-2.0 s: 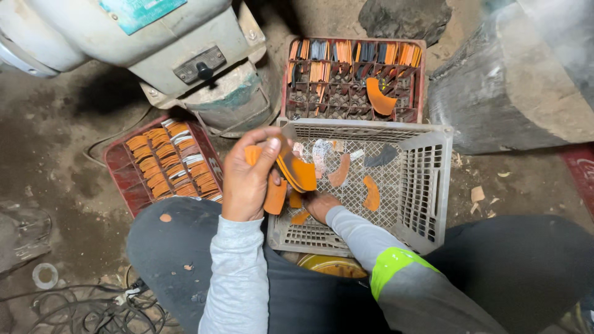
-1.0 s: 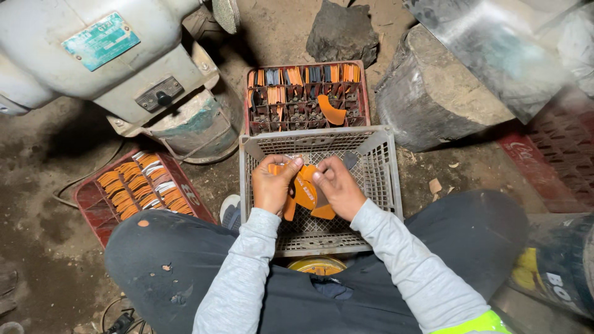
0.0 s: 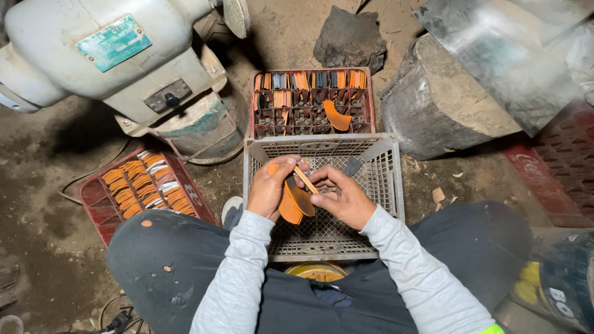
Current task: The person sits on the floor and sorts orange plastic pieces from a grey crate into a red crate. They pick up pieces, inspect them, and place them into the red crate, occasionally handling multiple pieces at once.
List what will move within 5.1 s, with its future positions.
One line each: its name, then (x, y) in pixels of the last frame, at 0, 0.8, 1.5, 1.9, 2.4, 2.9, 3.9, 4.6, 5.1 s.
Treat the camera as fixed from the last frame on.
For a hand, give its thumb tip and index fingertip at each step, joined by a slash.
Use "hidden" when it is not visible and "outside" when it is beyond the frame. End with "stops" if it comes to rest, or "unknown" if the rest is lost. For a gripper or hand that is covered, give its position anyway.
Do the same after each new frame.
bunch of curved orange pieces: (292, 199) (285, 194) (285, 185) (286, 185) (288, 180) (301, 177) (279, 183) (285, 185) (277, 176)
curved orange and brown piece: (305, 180) (302, 183) (333, 111) stops
left hand: (292, 160)/(300, 156) (283, 157)/(295, 156) (281, 151)/(284, 156) (274, 147)/(281, 154) (265, 149)/(286, 146) (284, 157)/(294, 151) (267, 151)/(279, 144) (271, 154)/(280, 153) (267, 145)/(280, 144)
right hand: (312, 199)/(311, 184) (308, 210)/(310, 185) (342, 125)/(336, 107) (341, 122)/(341, 112) (301, 193)/(309, 188) (309, 196)/(317, 190) (317, 190)/(333, 186) (321, 193)/(338, 187) (288, 192)/(290, 179)

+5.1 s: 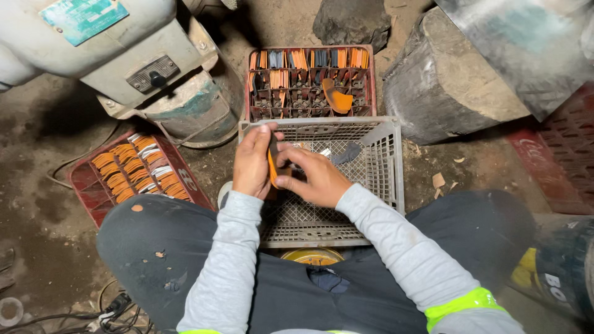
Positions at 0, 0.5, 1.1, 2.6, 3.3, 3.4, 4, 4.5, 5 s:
bunch of curved orange pieces: (273, 161) (226, 166) (240, 170) (296, 181) (291, 187) (290, 188) (283, 181) (285, 174) (294, 177)
curved orange and brown piece: hidden (292, 168) (282, 186) (324, 162) (308, 164) (307, 165) (315, 157) (319, 153) (321, 154)
left hand: (262, 128)/(276, 127) (190, 131)/(206, 129) (225, 131)/(237, 131) (312, 152)/(311, 147) (292, 143)/(302, 132) (294, 143)/(302, 132) (271, 132)/(284, 134) (274, 145)/(280, 137) (282, 151)/(290, 138)
right hand: (284, 177)/(286, 163) (285, 182)/(283, 162) (295, 185)/(294, 171) (324, 173)/(327, 163) (310, 192)/(319, 174) (310, 192)/(317, 174) (328, 166)/(323, 161) (335, 159)/(330, 155) (335, 161)/(330, 157)

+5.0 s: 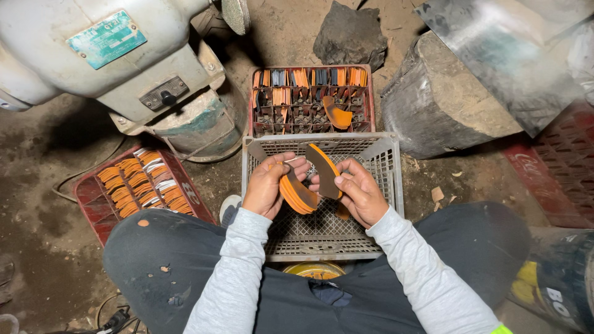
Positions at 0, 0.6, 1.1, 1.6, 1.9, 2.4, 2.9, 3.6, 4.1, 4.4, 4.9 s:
bunch of curved orange pieces: (297, 193) (295, 193) (296, 193) (294, 190) (299, 191) (298, 201) (295, 199) (293, 195) (280, 191) stops
curved orange and brown piece: (324, 171) (321, 173) (318, 179) (321, 175) (322, 168) (321, 181) (311, 182) (305, 183) (339, 124) (337, 104) (336, 111)
left hand: (286, 167)/(293, 154) (292, 162)/(290, 161) (290, 162)/(289, 163) (270, 157)/(280, 166) (283, 158)/(291, 164) (296, 166)/(301, 164) (295, 167)/(304, 165) (287, 158)/(299, 152) (270, 150)/(275, 144) (286, 155)/(291, 150) (285, 155)/(292, 151)
right hand: (338, 178)/(333, 174) (340, 177)/(347, 165) (335, 182)/(341, 168) (339, 182)/(350, 169) (341, 176)/(349, 165) (349, 166)/(351, 153) (328, 193)/(320, 186) (312, 210)/(319, 190) (339, 153)/(346, 140) (346, 112)/(343, 98) (346, 118)/(345, 113)

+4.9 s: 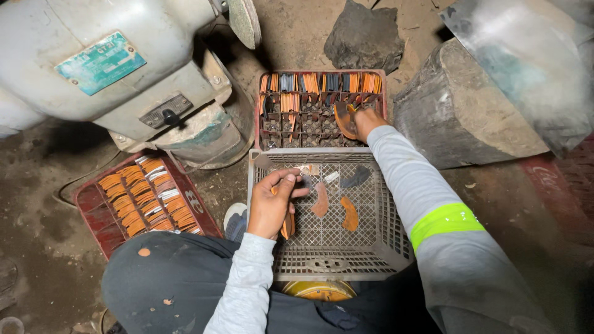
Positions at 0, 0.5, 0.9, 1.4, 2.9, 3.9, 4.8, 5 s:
bunch of curved orange pieces: (288, 219) (291, 224) (298, 218) (284, 201) (238, 207) (287, 225) (304, 229) (304, 229)
curved dark grey piece: (355, 177) (352, 178) (349, 178) (346, 178) hidden (326, 210) (321, 212) (321, 213)
left hand: (291, 178)/(298, 172) (296, 177)/(295, 166) (290, 181)/(301, 164) (259, 172)/(264, 176) (202, 173)/(211, 172) (298, 186)/(302, 181) (302, 186)/(315, 173) (303, 186)/(314, 175)
right hand: (355, 128)/(354, 123) (326, 181)/(329, 166) (357, 189)/(353, 187) (353, 193)/(348, 171) (279, 217)/(294, 202) (312, 223)/(323, 213) (321, 237)/(325, 211) (323, 240)/(321, 213)

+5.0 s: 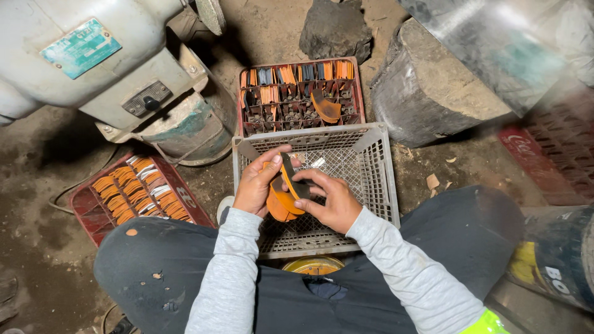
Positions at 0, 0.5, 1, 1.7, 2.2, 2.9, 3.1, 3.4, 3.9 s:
bunch of curved orange pieces: (282, 199) (282, 200) (268, 193) (257, 186) (246, 175) (262, 189) (265, 190) (273, 189) (278, 195)
curved dark grey piece: (294, 179) (293, 185) (324, 100) stops
curved orange and grey piece: hidden hidden (287, 166) (287, 166) (287, 166) (289, 172) (292, 156) (306, 159) (293, 170)
left hand: (277, 157)/(288, 148) (276, 159)/(285, 154) (260, 150)/(265, 147) (258, 148)/(261, 145) (223, 152)/(225, 143) (260, 158)/(271, 144) (262, 158)/(271, 147) (269, 156)/(274, 151) (273, 159)/(278, 153)
right hand: (299, 204)/(295, 180) (306, 186)/(296, 180) (330, 124)/(330, 107) (325, 114)/(328, 97) (309, 187)/(313, 183) (296, 181)/(295, 175) (298, 166)/(300, 162) (321, 164)/(319, 164) (307, 182)/(306, 180)

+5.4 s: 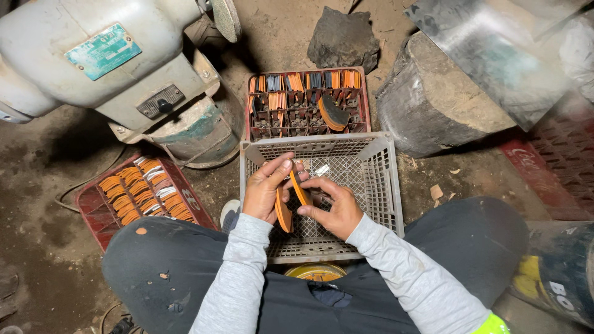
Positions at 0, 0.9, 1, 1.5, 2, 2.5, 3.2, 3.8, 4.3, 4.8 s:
bunch of curved orange pieces: (283, 210) (275, 202) (269, 196) (273, 196) (291, 187) (294, 187) (271, 185) (270, 187) (270, 187) (287, 193)
curved orange piece with dark back: (336, 197) (336, 197) (336, 197) hidden hidden hidden (344, 197) (330, 203) (301, 182) (319, 177)
curved orange and grey piece: (300, 186) (333, 106) (333, 109) stops
left hand: (286, 164)/(292, 153) (263, 151)/(266, 145) (251, 148)/(257, 144) (245, 147)/(265, 153) (286, 169)/(287, 156) (282, 167)/(286, 156) (256, 159)/(257, 147) (260, 162)/(264, 150) (264, 163)/(266, 151) (281, 168)/(290, 157)
right hand: (300, 211)/(302, 187) (340, 119)/(340, 103) (339, 122)/(339, 104) (303, 218)/(309, 200) (304, 215)/(313, 207) (306, 205)/(310, 195) (340, 210)/(357, 195) (331, 217)/(338, 212) (301, 202)/(323, 196) (313, 196)/(337, 199)

